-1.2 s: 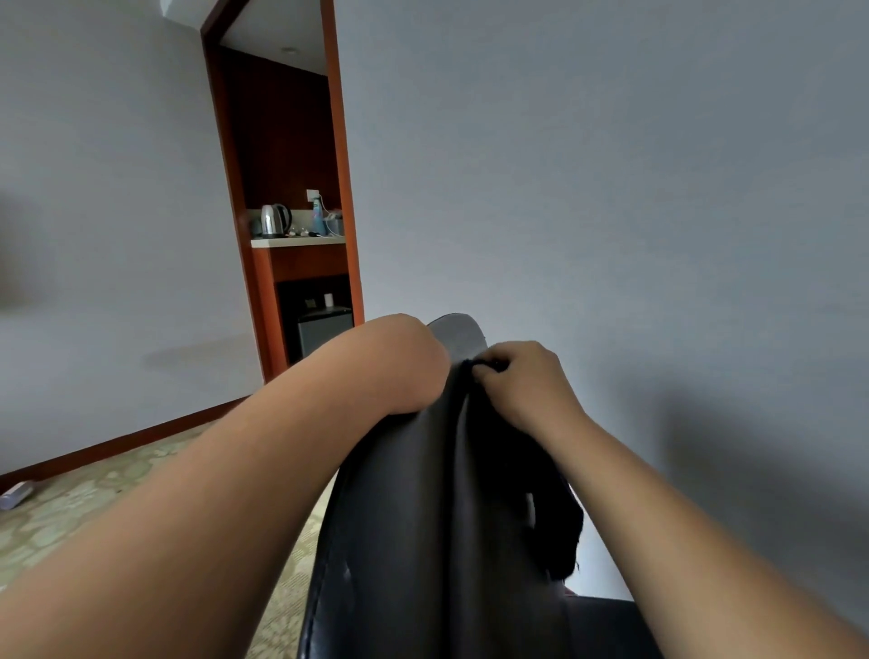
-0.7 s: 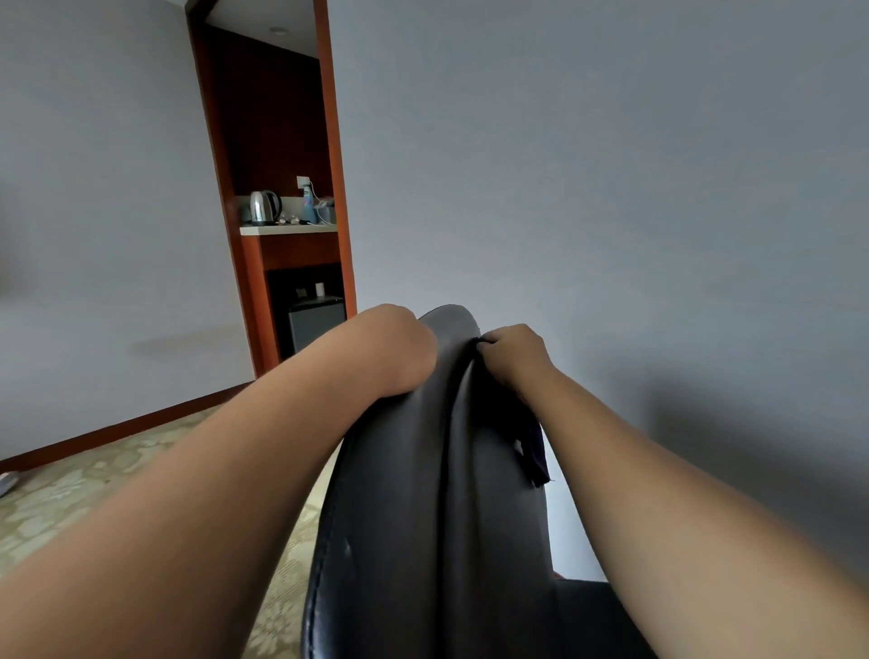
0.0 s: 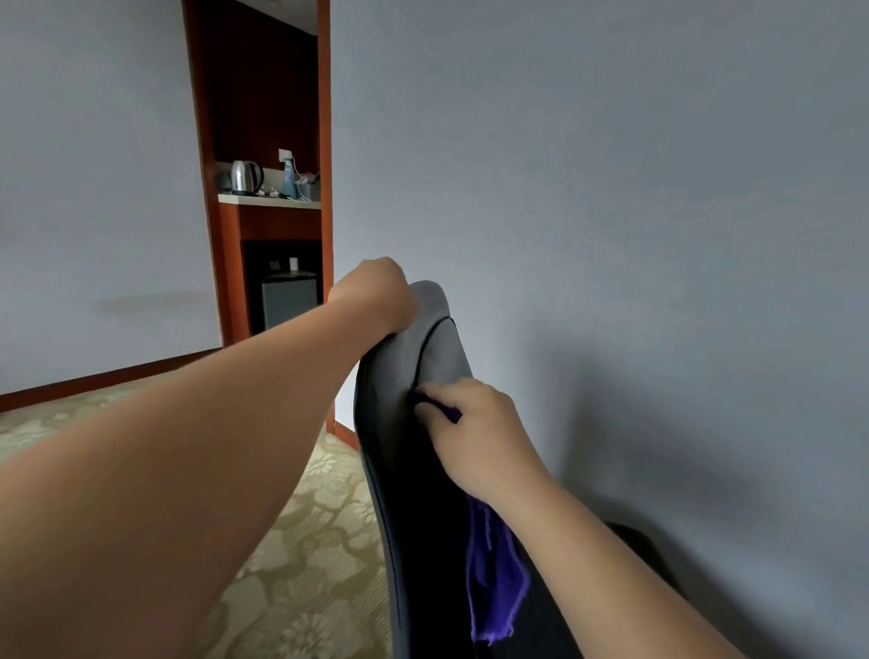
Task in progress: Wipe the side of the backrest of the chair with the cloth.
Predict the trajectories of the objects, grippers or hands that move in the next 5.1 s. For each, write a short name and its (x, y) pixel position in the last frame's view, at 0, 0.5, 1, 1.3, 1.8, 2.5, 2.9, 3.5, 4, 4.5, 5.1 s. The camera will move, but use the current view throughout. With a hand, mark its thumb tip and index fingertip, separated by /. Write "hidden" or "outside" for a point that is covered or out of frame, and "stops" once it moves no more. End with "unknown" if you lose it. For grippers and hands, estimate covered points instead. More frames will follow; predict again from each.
purple cloth: (494, 557) (475, 516) (458, 655) (449, 630) outside outside outside outside outside (428, 615) (395, 623)
black office chair: (441, 543) (460, 621) (506, 642) (506, 623) outside outside outside (484, 639) (486, 620) (479, 539) (470, 545)
left hand: (392, 297)/(401, 300) (385, 362)/(394, 345) (380, 358)/(402, 329) (377, 356)/(401, 331) (434, 488)/(373, 404) outside outside (411, 616)/(428, 623) (331, 590)/(347, 592) (363, 531)/(348, 500) (373, 513)/(367, 522)
right hand: (421, 404)/(406, 393) (423, 388)/(402, 382) (431, 483)/(420, 451) (446, 567)/(442, 535) outside outside outside outside (549, 634)/(541, 616) (435, 564)/(430, 545) (388, 621)/(384, 599)

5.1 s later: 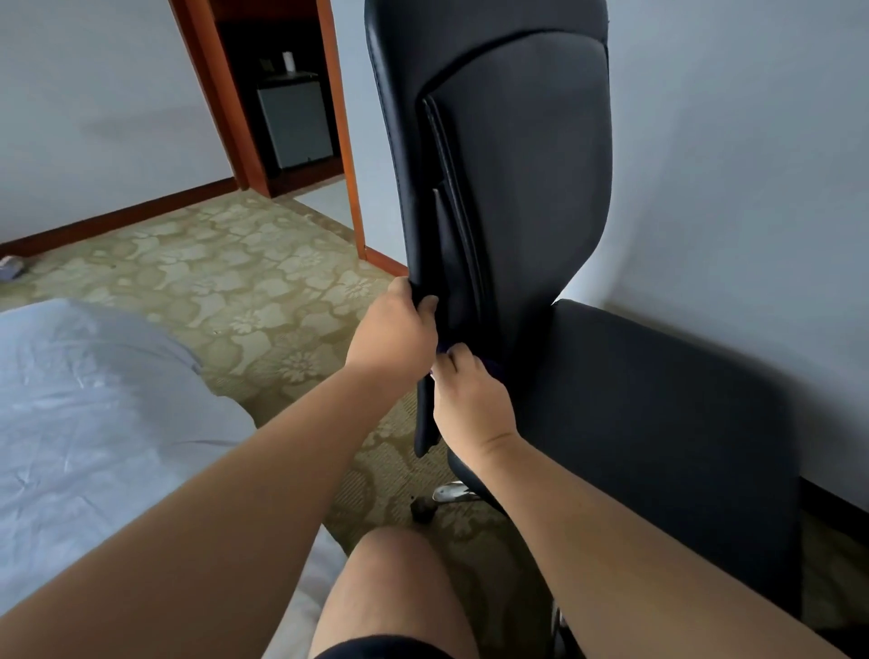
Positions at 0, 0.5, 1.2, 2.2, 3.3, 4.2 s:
purple cloth: (458, 396) (435, 404) (436, 441) (424, 446) (509, 429) (735, 367)
black office chair: (543, 319) (535, 320) (532, 326) (534, 328) (554, 328) (575, 302)
left hand: (428, 290)/(421, 301) (425, 293)/(415, 305) (428, 292)/(417, 300) (428, 293)/(417, 302) (429, 356)/(406, 374) (647, 339)/(628, 344)
right hand: (449, 395)/(444, 377) (429, 422)/(432, 420) (449, 456)/(441, 445) (435, 453)/(430, 455) (515, 410)/(521, 392) (771, 338)/(750, 319)

